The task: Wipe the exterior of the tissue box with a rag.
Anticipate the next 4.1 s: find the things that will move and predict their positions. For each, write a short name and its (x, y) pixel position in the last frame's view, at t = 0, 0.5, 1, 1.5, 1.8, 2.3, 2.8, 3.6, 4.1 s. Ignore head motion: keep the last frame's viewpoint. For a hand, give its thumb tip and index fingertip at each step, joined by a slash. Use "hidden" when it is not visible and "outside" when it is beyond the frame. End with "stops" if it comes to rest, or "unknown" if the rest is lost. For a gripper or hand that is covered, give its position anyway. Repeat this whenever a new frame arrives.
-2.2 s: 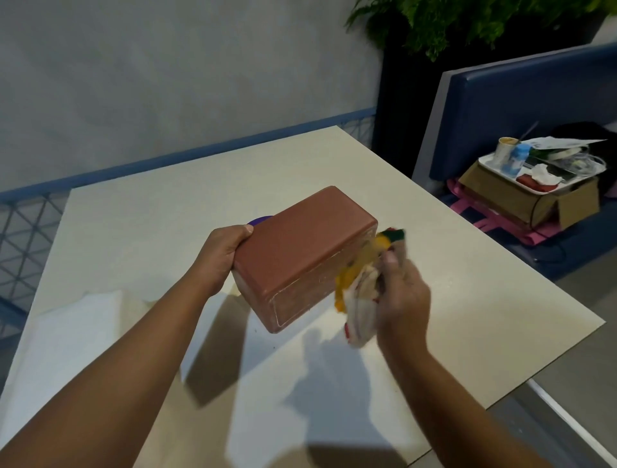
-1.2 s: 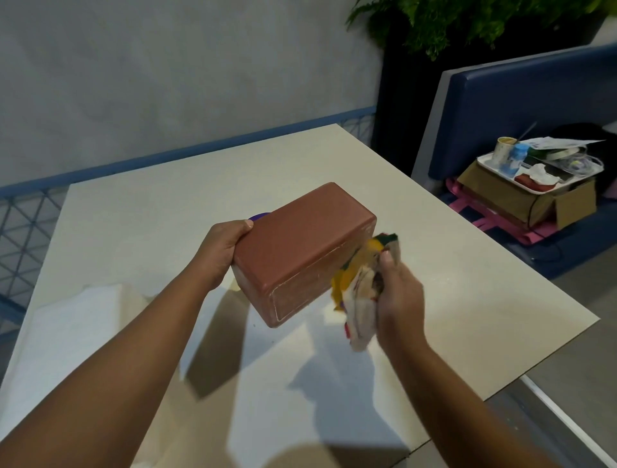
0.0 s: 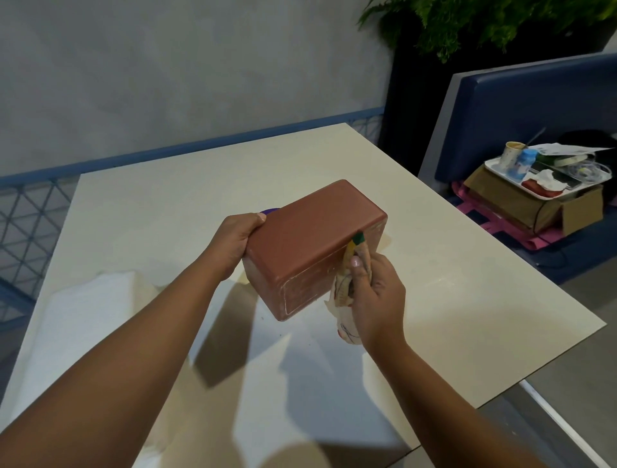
brown tissue box: (314, 248) (314, 248) (317, 245) (316, 244) (316, 242) (302, 262) (337, 228) (323, 238) (323, 248)
multicolored rag: (347, 287) (336, 289) (291, 313) (301, 309) (319, 336) (349, 187) (271, 245) (289, 263) (424, 191)
left hand: (267, 217)/(279, 226) (266, 218)/(279, 227) (266, 217)/(283, 227) (266, 216)/(278, 224) (264, 216)/(274, 229) (264, 216)/(271, 235) (265, 243)/(275, 235) (270, 216)/(283, 226) (284, 224)/(289, 225)
right hand: (358, 254)/(345, 252) (345, 262)/(334, 255) (293, 300)/(282, 291) (305, 288)/(293, 289) (317, 276)/(308, 302) (374, 133)/(342, 147) (254, 216)/(252, 238) (223, 321)/(239, 327) (429, 132)/(414, 152)

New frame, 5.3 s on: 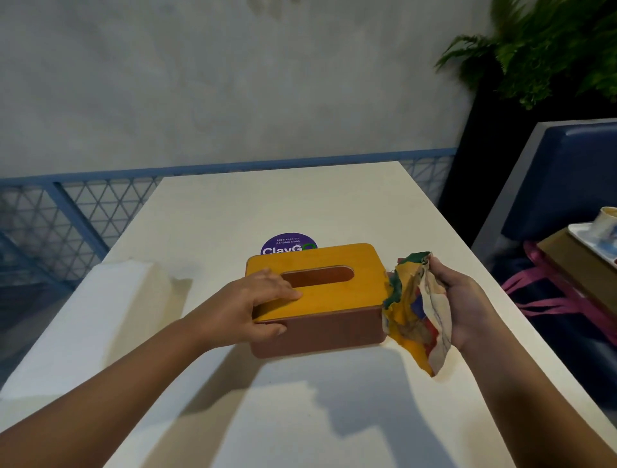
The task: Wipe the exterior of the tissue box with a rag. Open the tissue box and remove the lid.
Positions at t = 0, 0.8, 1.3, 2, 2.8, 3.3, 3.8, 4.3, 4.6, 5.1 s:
brown tissue box: (320, 326) (310, 326) (310, 326) (310, 326) (310, 326) (310, 326) (310, 326) (308, 332) (308, 333) (310, 293)
yellow slotted lid: (318, 280) (313, 283) (313, 283) (313, 283) (313, 283) (313, 283) (317, 281) (312, 283) (312, 284) (312, 268)
multicolored rag: (417, 311) (450, 336) (539, 467) (547, 418) (516, 409) (522, 417) (506, 375) stops
left hand: (287, 328)/(303, 287) (419, 395)/(407, 346) outside (475, 361)/(494, 375) (482, 372)/(461, 350) (445, 364)/(444, 347) (287, 286)/(294, 276) (239, 264)/(249, 248) (240, 264)/(243, 249) (243, 246)/(238, 232)
right hand: (431, 256)/(400, 268) (499, 288)/(449, 271) outside/(506, 383) (579, 391)/(577, 388) (506, 393)/(509, 373) (495, 359)/(474, 340) (336, 295)/(339, 272) (293, 285)/(317, 285) (292, 286)/(324, 296) (295, 272)/(325, 281)

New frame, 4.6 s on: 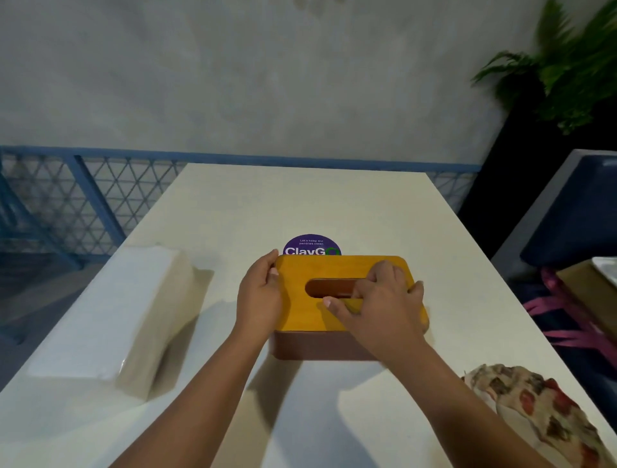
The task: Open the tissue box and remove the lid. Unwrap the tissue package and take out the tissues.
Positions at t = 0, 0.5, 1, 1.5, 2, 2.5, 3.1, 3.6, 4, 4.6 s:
brown tissue box: (333, 343) (344, 304) stops
yellow slotted lid: (340, 291) (343, 276) (432, 247) (471, 290) (459, 307) (459, 310) (442, 288) stops
plastic-wrapped tissue package: (116, 318) (116, 318) (116, 318) (116, 318) (116, 318) (116, 318) (116, 318) (116, 318) (116, 318) (134, 323)
left hand: (271, 264)/(274, 248) (278, 246)/(272, 230) (373, 204)/(365, 188) (453, 264)/(434, 243) (427, 283)/(417, 264) (432, 289)/(418, 270) (455, 232)/(445, 213) (285, 220)/(277, 204) (119, 233)/(108, 220) (99, 270)/(104, 286)
right hand: (326, 293)/(353, 306) (332, 279)/(357, 291) (481, 237)/(512, 215) (503, 292)/(527, 300) (490, 306)/(520, 305) (497, 301)/(521, 304) (495, 252)/(482, 252) (341, 240)/(346, 220) (173, 260)/(195, 237) (158, 278)/(159, 291)

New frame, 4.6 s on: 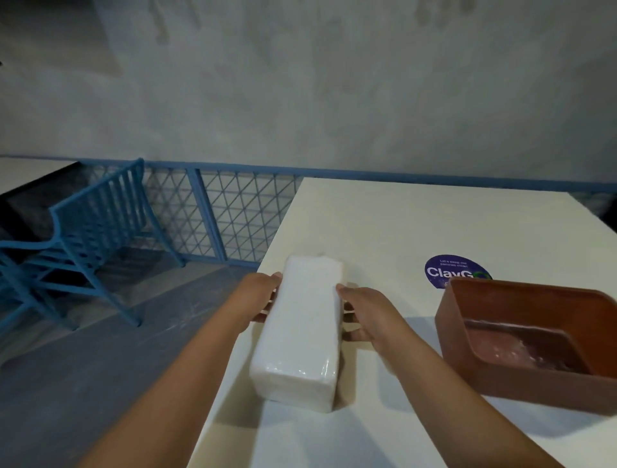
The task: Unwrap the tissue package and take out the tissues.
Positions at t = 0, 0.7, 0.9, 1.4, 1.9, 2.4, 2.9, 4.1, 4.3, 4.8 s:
plastic-wrapped tissue package: (302, 328) (330, 277) (343, 288) (365, 304) (360, 307) (358, 300) (357, 309) (375, 322) (392, 329) (398, 357)
left hand: (279, 275)/(282, 290) (285, 262)/(290, 248) (289, 284)/(302, 273) (356, 283)/(342, 246) (350, 271)/(336, 249) (334, 248)/(347, 243) (375, 259)/(362, 240) (310, 276)/(348, 229) (307, 286)/(358, 262) (323, 343)/(383, 293)
right hand: (334, 289)/(333, 301) (358, 280)/(369, 236) (371, 298)/(383, 248) (416, 243)/(403, 236) (354, 215)/(358, 215) (378, 327)/(368, 335) (416, 308)/(393, 310) (446, 256)/(451, 265) (451, 268)/(461, 297) (460, 324)/(397, 278)

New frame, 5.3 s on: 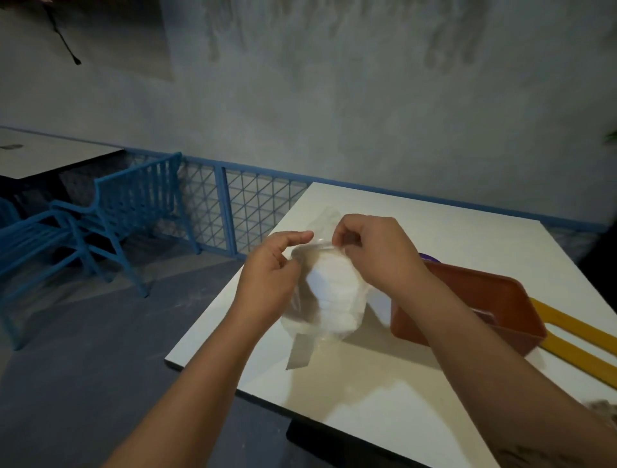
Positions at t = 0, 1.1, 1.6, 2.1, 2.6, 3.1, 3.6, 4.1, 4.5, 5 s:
plastic-wrapped tissue package: (326, 292) (339, 282) (344, 286) (343, 283) (343, 284) (348, 286) (339, 291) (339, 293) (337, 289) (336, 289)
left hand: (295, 256)/(314, 230) (306, 231)/(301, 237) (338, 249)/(314, 222) (328, 251)/(322, 232) (326, 238)/(326, 232) (350, 261)/(321, 228) (342, 271)/(330, 250) (315, 230)/(330, 242) (310, 222)/(327, 232) (310, 222)/(326, 233)
right hand: (347, 241)/(329, 238) (337, 239)/(337, 229) (345, 236)/(340, 225) (346, 234)/(342, 225) (331, 237)/(335, 226) (338, 237)/(336, 231) (341, 244)/(331, 239) (335, 256)/(325, 252) (344, 259)/(341, 252) (340, 260)/(332, 248)

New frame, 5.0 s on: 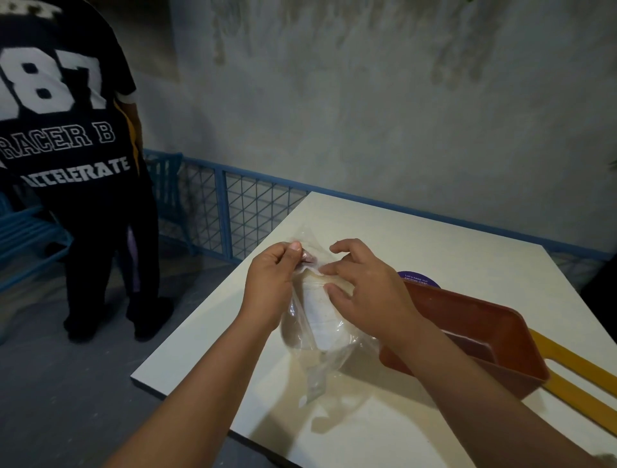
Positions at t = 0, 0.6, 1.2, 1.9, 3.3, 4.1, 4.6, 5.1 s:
plastic-wrapped tissue package: (318, 314) (323, 320) (324, 310) (332, 311) (333, 319) (295, 252) (299, 261) (299, 276)
white tissues: hidden hidden (308, 266) (310, 254) (308, 266) (300, 282) (307, 308) (308, 347)
left hand: (295, 238)/(311, 252) (301, 241)/(316, 254) (319, 282)/(295, 270) (323, 270)/(296, 258) (336, 289)/(304, 261) (289, 274)/(293, 273) (298, 280)/(292, 283) (294, 306)/(283, 296)
right hand: (326, 281)/(318, 268) (309, 281)/(306, 261) (318, 264)/(317, 261) (329, 257)/(322, 245) (325, 257)/(314, 247) (316, 324)/(309, 279) (328, 342)/(310, 303) (345, 384)/(324, 355)

